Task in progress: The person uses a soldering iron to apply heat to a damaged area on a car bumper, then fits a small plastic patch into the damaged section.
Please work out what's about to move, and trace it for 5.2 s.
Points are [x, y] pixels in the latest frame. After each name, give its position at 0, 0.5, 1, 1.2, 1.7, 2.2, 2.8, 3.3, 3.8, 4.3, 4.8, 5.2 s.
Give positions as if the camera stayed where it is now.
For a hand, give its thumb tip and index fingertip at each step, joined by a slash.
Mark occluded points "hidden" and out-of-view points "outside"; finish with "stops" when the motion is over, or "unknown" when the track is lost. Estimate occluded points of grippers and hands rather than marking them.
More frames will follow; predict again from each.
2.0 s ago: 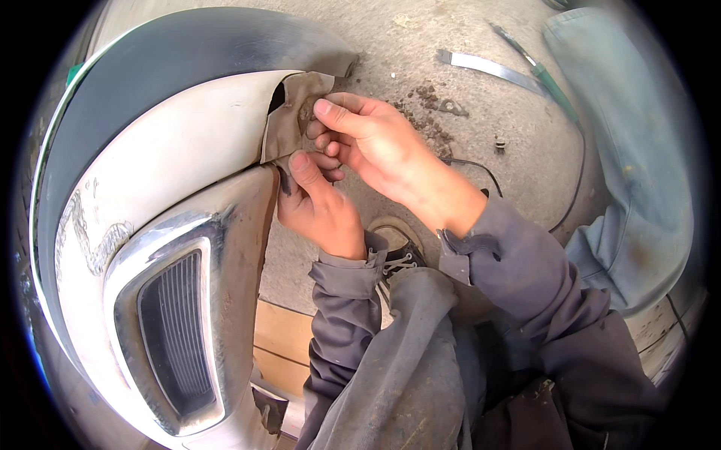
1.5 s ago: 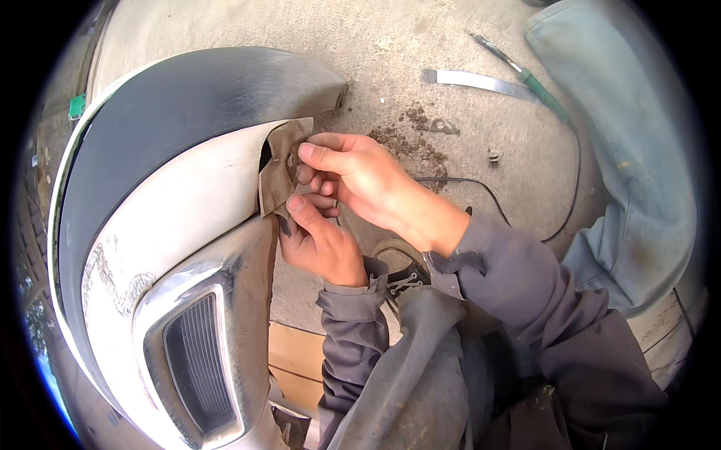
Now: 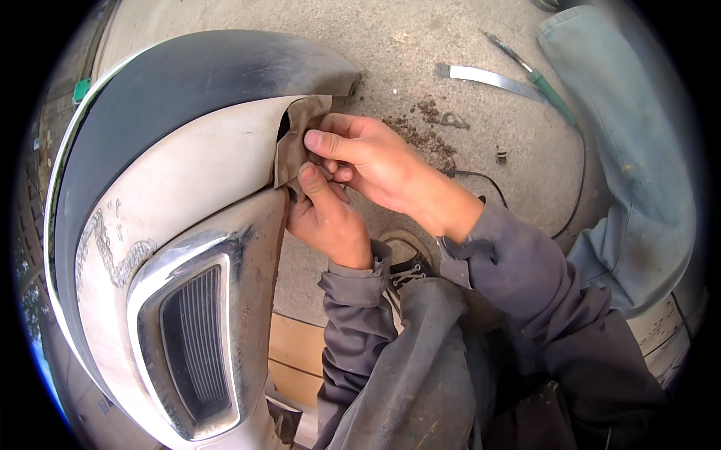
tan plastic bumper patch: [297, 137] [291, 138] [293, 133] [293, 134] [286, 135] [287, 138] [289, 139] [290, 139] [293, 139] [292, 139] [293, 147] [290, 151]
left hand: [303, 166]/[338, 176] [292, 188]/[308, 185] [297, 196]/[306, 188] [296, 197]/[296, 185] [287, 180]/[286, 177] [288, 180]/[294, 179] [293, 184]/[300, 169] [292, 180]/[309, 164] [292, 196]/[322, 161] [292, 193]/[315, 159] [295, 183]/[317, 158] [296, 191]/[310, 167]
right hand: [312, 137]/[315, 149] [307, 145]/[308, 146] [307, 143]/[305, 146] [307, 146]/[297, 150] [302, 137]/[306, 138] [328, 94]/[315, 112] [330, 98]/[318, 111] [330, 98]/[317, 113] [333, 96]/[313, 112] [328, 95]/[319, 114] [329, 100]/[318, 120] [328, 102]/[318, 119]

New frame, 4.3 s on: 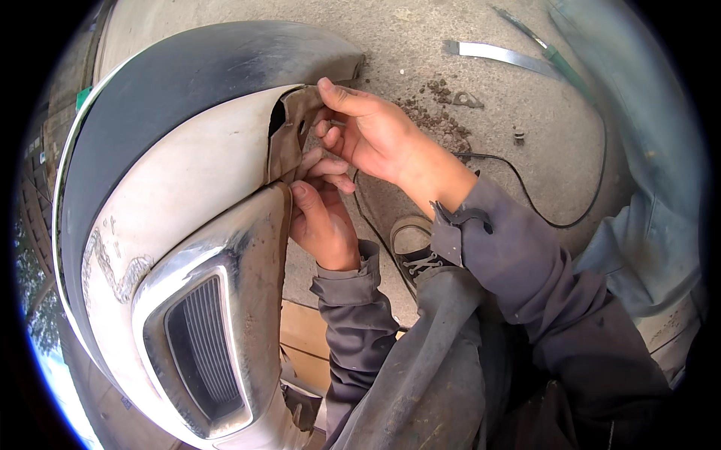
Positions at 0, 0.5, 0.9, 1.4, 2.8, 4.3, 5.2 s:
tan plastic bumper patch: [292, 130] [293, 139] [290, 143] [290, 146] [293, 129] [306, 125] [311, 125]
left hand: [293, 188]/[317, 149] [297, 177]/[321, 148] [298, 186]/[314, 158] [292, 195]/[323, 169] [281, 167]/[277, 127] [278, 176]/[318, 133] [315, 174]/[319, 161]
right hand: [326, 80]/[319, 101] [329, 86]/[319, 108] [327, 87]/[319, 106] [322, 90]/[317, 113] [318, 77]/[319, 103] [322, 73]/[334, 99] [331, 73]/[318, 97]

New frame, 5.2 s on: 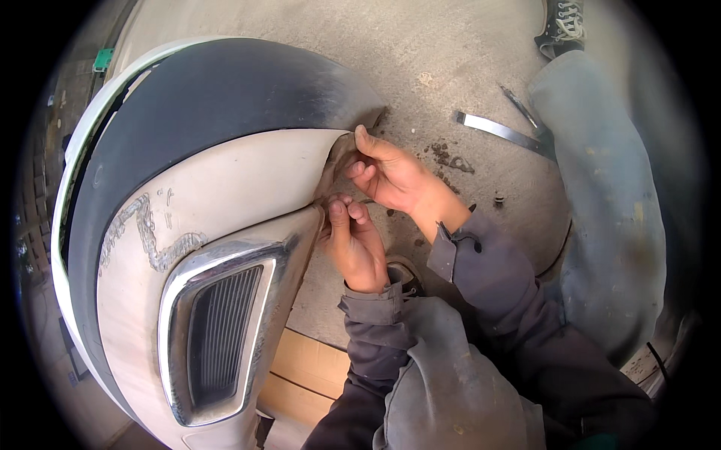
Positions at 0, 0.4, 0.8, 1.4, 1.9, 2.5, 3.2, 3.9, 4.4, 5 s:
tan plastic bumper patch: [337, 163] [323, 166] [319, 173] [325, 176] [326, 178] [331, 168] [325, 167] [328, 178] [319, 175] [315, 175]
left hand: [332, 204]/[336, 194] [409, 306]/[410, 302] [392, 321]/[393, 327] [398, 328]/[397, 323] [384, 333]/[383, 333] [389, 338]/[387, 335] [373, 325]/[375, 321] [287, 297]/[286, 248] [311, 304]/[289, 250] [317, 309]/[291, 251]
right hand: [362, 124]/[347, 142] [355, 129]/[341, 149] [358, 130]/[335, 156] [353, 135]/[337, 154] [352, 138]/[336, 157] [349, 151]/[341, 156] [341, 167]/[333, 169] [344, 175]/[327, 171] [334, 173]/[318, 167] [335, 170]/[324, 179]

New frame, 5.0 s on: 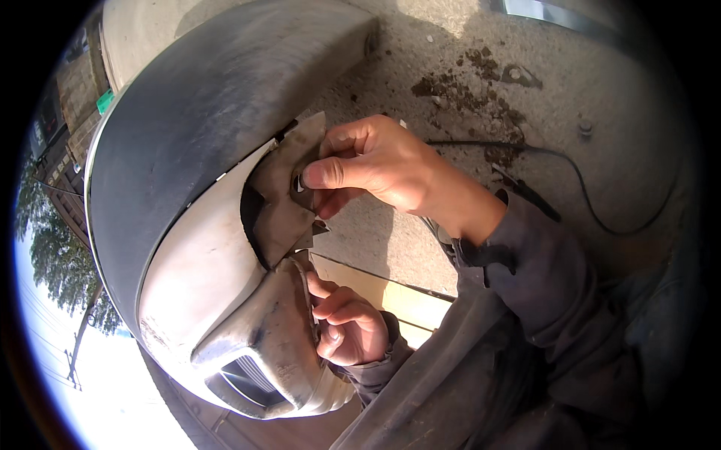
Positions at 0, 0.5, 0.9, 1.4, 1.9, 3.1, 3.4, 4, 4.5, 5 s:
tan plastic bumper patch: [286, 189] [292, 191] [291, 198] [299, 192] [286, 188] [269, 174] [277, 174] [288, 166] [288, 161] [282, 180]
left hand: [340, 334]/[304, 271] [350, 336]/[308, 272] [340, 330]/[312, 269] [342, 341]/[318, 263] [346, 335]/[314, 261] [294, 338]/[288, 253] [300, 317]/[285, 251] [307, 322]/[298, 242] [308, 315]/[299, 241] [305, 316]/[296, 239]
right hand: [308, 174]/[307, 181] [311, 177]/[312, 185] [308, 178]/[309, 187] [309, 171]/[308, 186] [278, 231]/[305, 205] [259, 186]/[282, 159] [268, 187]/[294, 171] [276, 171]/[298, 159] [279, 134]/[302, 144] [252, 180]/[295, 100]

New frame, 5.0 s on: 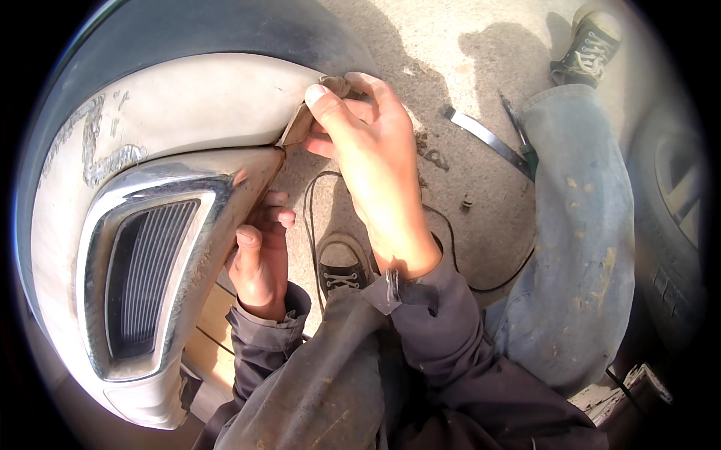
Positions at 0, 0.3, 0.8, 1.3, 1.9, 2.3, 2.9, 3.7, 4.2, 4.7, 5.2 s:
tan plastic bumper patch: [306, 114] [312, 115] [311, 123] [308, 118] [310, 118] [309, 119] [314, 119] [324, 109] [324, 110] [360, 154] [353, 149]
left hand: [237, 234]/[246, 177] [237, 237]/[247, 178] [238, 238]/[246, 179] [238, 238]/[246, 179] [301, 151]/[294, 129] [305, 139]/[301, 130] [310, 140]/[298, 121] [309, 141]/[317, 140] [323, 143]/[327, 134] [326, 180]/[333, 185] [345, 171]/[353, 167]
right hand: [322, 91]/[343, 82] [326, 94]/[349, 87] [328, 100]/[345, 92] [327, 94]/[347, 90] [331, 89]/[342, 88] [325, 89]/[338, 86] [326, 93]/[343, 77] [355, 92]/[347, 97] [355, 96]/[335, 117] [381, 141]/[381, 147] [537, 147]/[541, 146]

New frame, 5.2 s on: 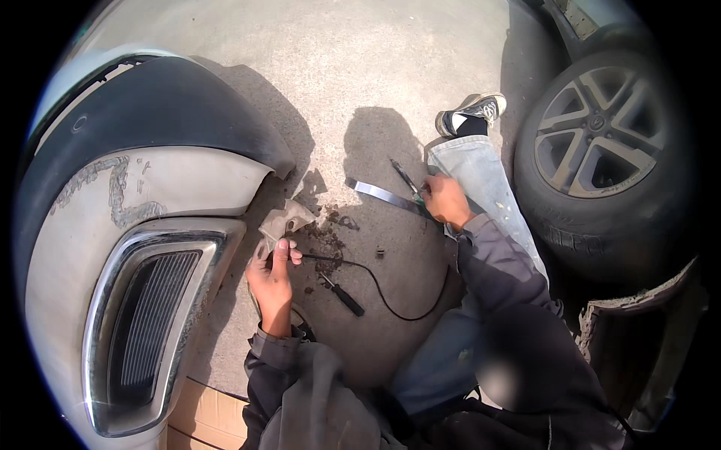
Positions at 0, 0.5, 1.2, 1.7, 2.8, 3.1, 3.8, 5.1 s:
tan plastic bumper patch: [284, 224] [286, 215] [261, 196] [252, 204] [289, 183] [262, 194] [241, 197] [242, 196]
green-handled soldering iron: [419, 197] [418, 199] [334, 179] [289, 181] [333, 175] [306, 179] [278, 180] [286, 171]
left hand: [281, 242]/[285, 238] [275, 235]/[277, 226] [257, 226]/[266, 216] [249, 233]/[259, 227] [256, 225]/[259, 222] [263, 223]/[267, 223] [241, 225]/[243, 221] [242, 214]/[248, 213]
right hand: [422, 190]/[425, 188] [424, 212]/[432, 207] [325, 194]/[307, 199] [274, 196]/[273, 207] [311, 183]/[310, 192] [286, 196]/[284, 200] [262, 196]/[258, 203] [273, 177]/[263, 190]

